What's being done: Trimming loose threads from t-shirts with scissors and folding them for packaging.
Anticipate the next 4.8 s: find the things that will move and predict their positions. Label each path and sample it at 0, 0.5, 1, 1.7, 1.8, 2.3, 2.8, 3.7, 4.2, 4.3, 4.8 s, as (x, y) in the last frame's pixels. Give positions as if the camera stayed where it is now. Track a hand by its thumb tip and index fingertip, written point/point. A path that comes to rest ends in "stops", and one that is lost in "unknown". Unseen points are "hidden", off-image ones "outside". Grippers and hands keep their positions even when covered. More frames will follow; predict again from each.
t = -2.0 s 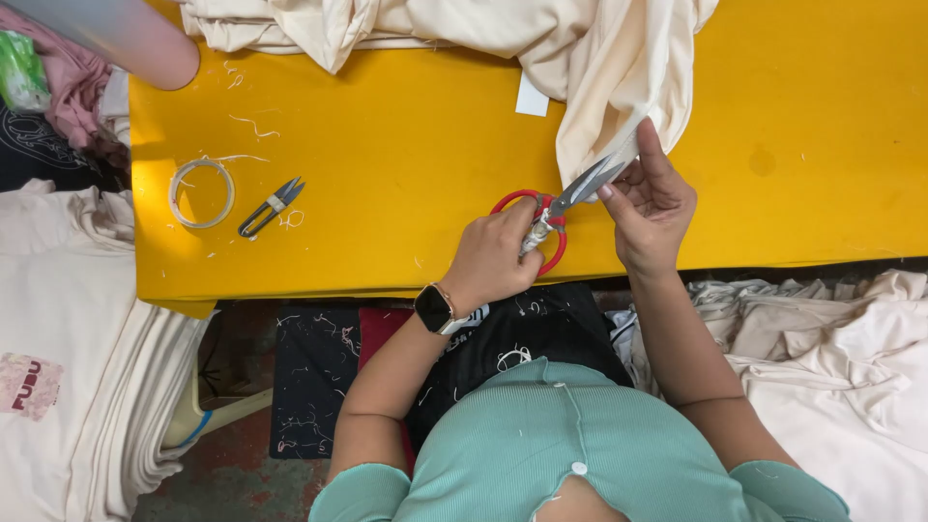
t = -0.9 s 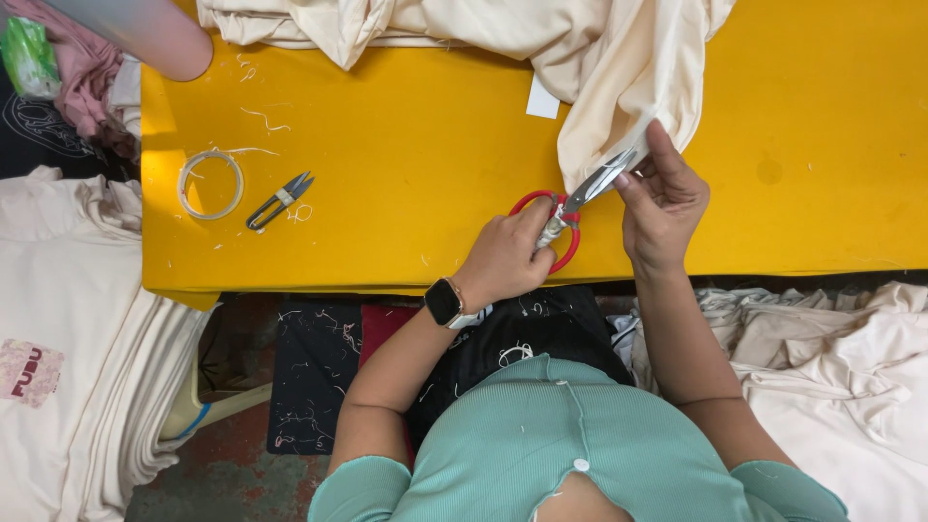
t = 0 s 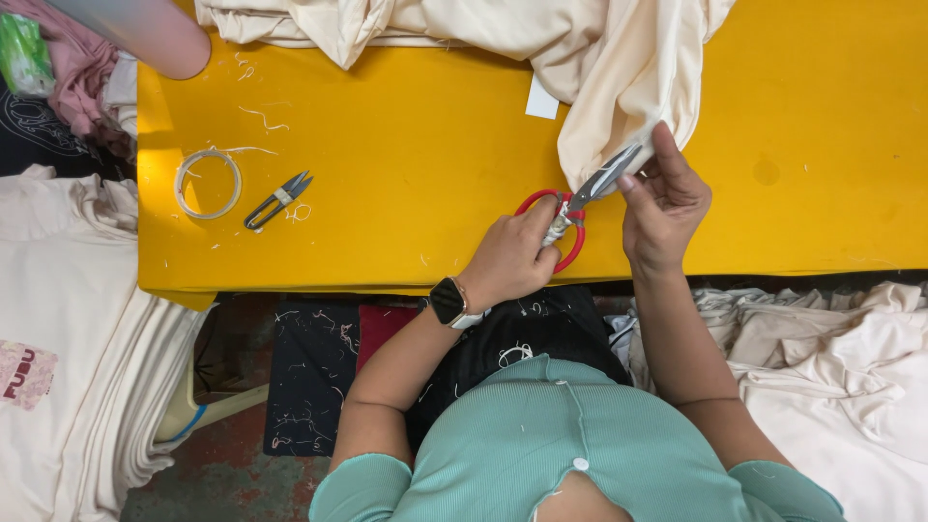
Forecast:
left hand: (548, 249)/(561, 206) (557, 247)/(569, 201) (560, 247)/(568, 199) (558, 250)/(564, 208) (562, 248)/(567, 206) (569, 248)/(578, 218) (546, 252)/(552, 223) (552, 266)/(560, 224) (557, 259)/(565, 217) (557, 259)/(566, 218) (566, 257)/(575, 211)
right hand: (620, 180)/(667, 134) (616, 181)/(666, 129) (606, 187)/(660, 133) (616, 169)/(658, 124) (615, 171)/(657, 127) (607, 177)/(645, 138) (610, 179)/(621, 133) (624, 200)/(669, 144) (625, 196)/(674, 144) (625, 197)/(673, 145) (629, 188)/(674, 140)

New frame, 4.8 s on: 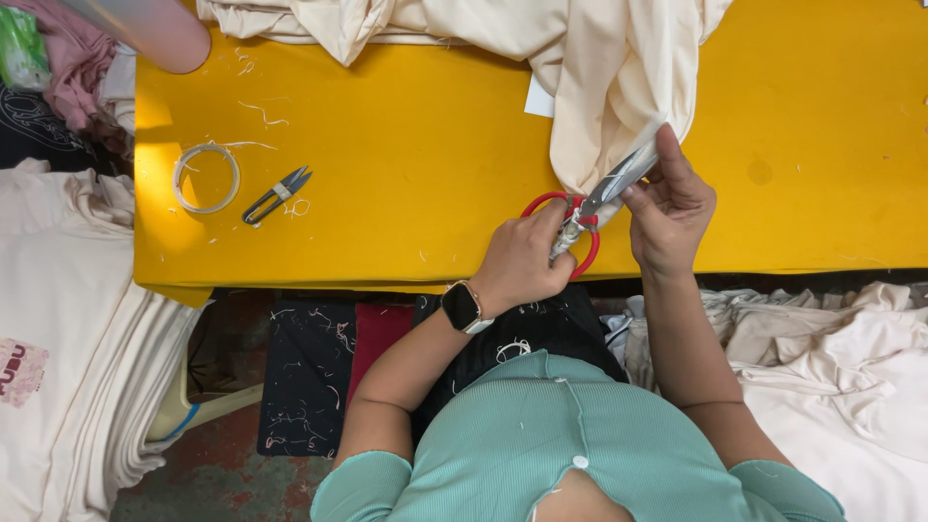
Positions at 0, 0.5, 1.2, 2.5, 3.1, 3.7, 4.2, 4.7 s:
red-handled scissors: (586, 210) (580, 210) (580, 206) (480, 203) (455, 206) stops
cream FUBU t-shirt: (612, 65) (611, 65) (611, 62) outside stops
left hand: (562, 254)/(571, 209) (558, 256)/(566, 210) (562, 251)/(566, 204) (479, 235)/(482, 210) (459, 230)/(452, 208) unknown
right hand: (625, 187)/(669, 140) (624, 184)/(666, 138) (619, 181)/(660, 134) (840, 157)/(874, 130) outside outside outside outside

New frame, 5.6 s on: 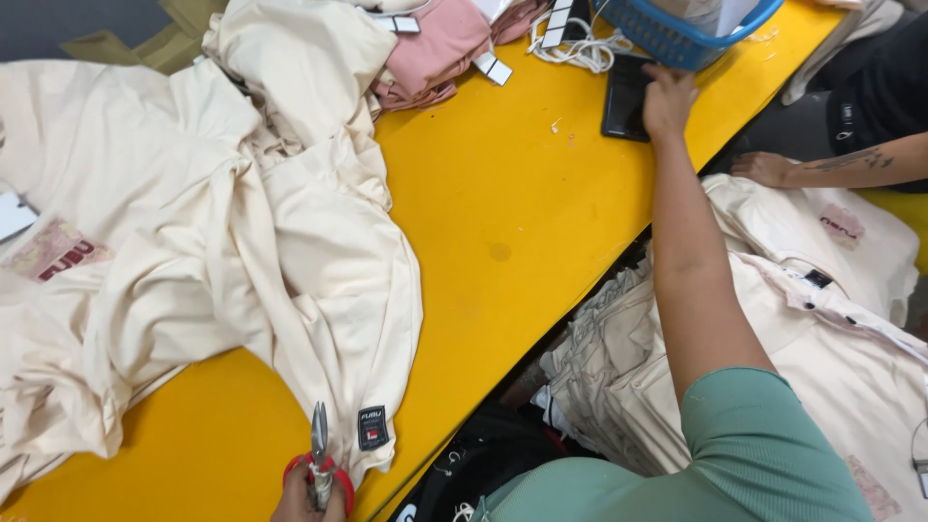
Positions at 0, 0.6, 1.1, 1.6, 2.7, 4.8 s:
red-handled scissors: (318, 460) (319, 459) (324, 459) (324, 460) (291, 480) hidden
cream FUBU t-shirt: (218, 254) (218, 254) (218, 254) (218, 254) (255, 274) (151, 268)
left hand: (337, 475)/(319, 459) (337, 477)/(319, 467) (340, 479)/(318, 466) (339, 479)/(322, 478) (333, 489)/(290, 465) unknown
right hand: (659, 83)/(644, 63) (633, 100)/(622, 82) (653, 116)/(679, 59) (647, 116)/(678, 61) (304, 297)/(300, 299) (323, 176)/(296, 111)

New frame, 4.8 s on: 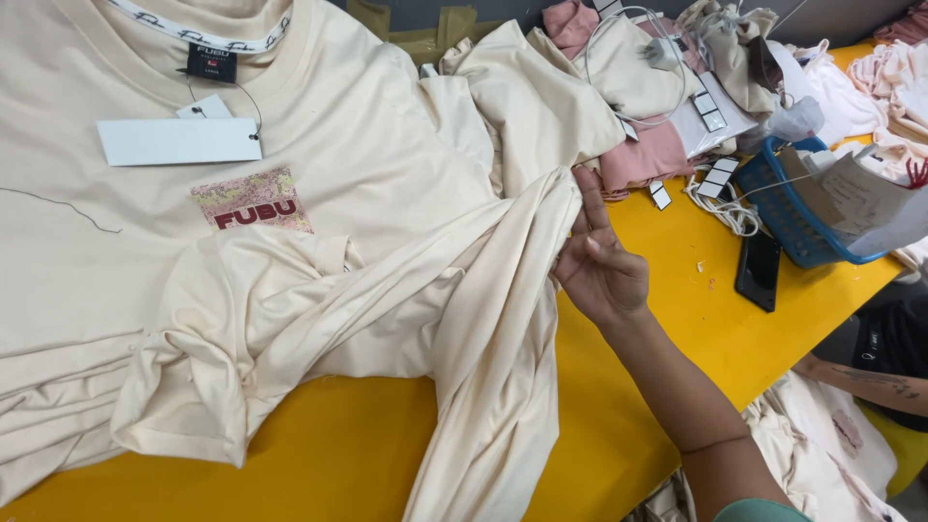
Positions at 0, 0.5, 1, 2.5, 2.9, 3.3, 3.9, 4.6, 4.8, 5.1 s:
red-handled scissors: hidden outside outside outside outside outside outside (555, 520) (528, 518) outside
cream FUBU t-shirt: (362, 261) (475, 307) (483, 384) (473, 346) (490, 372) (510, 385) (517, 386) (514, 383) (509, 378) (523, 390)
right hand: (590, 246)/(585, 175) (667, 229)/(676, 175) unknown

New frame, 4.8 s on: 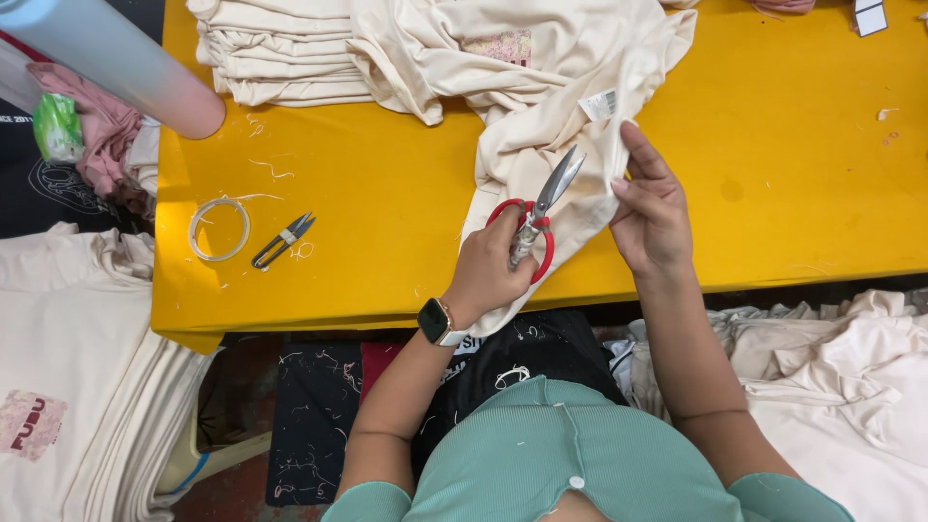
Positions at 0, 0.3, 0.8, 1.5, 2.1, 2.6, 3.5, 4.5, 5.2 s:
red-handled scissors: (536, 215) (562, 231) (572, 227) (578, 222) (578, 219) (572, 221) (580, 217) (576, 217) (577, 207)
left hand: (526, 258)/(528, 225) (544, 272)/(548, 236) (551, 267)/(555, 232) (556, 265)/(563, 225) (557, 267)/(563, 227) (552, 266)/(563, 233) (558, 261)/(566, 221) (557, 264)/(563, 224) (565, 255)/(566, 211)
right hand: (613, 185)/(629, 134) (615, 194)/(661, 136) (613, 202)/(657, 157) (615, 202)/(658, 154) (607, 207)/(653, 156) (613, 192)/(640, 156) (618, 197)/(657, 147) (615, 186)/(649, 138) (626, 169)/(641, 137)

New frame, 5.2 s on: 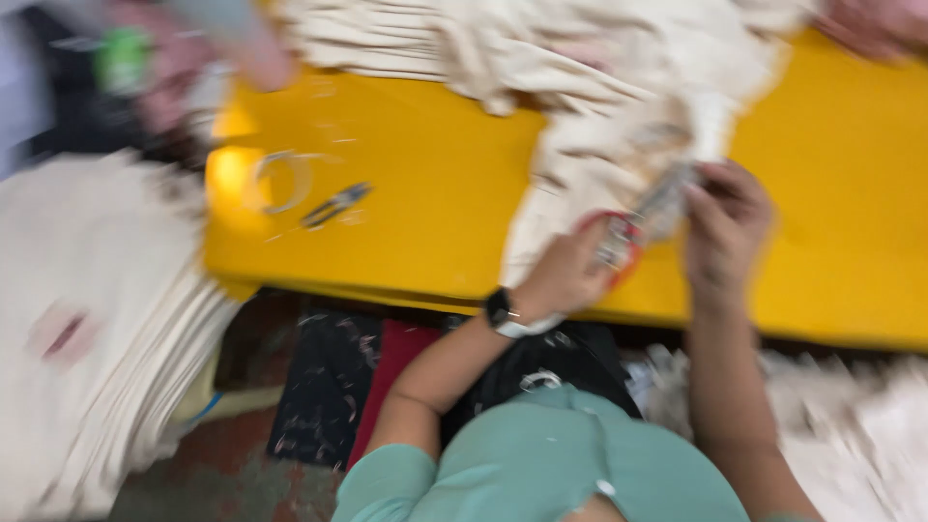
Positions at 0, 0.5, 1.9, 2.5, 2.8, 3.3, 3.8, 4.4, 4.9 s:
red-handled scissors: (634, 222) (625, 208) (642, 220) (647, 221) (653, 217) (644, 218) stops
left hand: (612, 267)/(620, 224) (615, 244)/(617, 209) (616, 268)/(626, 231) (615, 265)/(629, 231) (622, 262)/(635, 222) (616, 266)/(627, 227) (617, 262)/(633, 228) (615, 257)/(627, 218) (612, 256)/(626, 215)

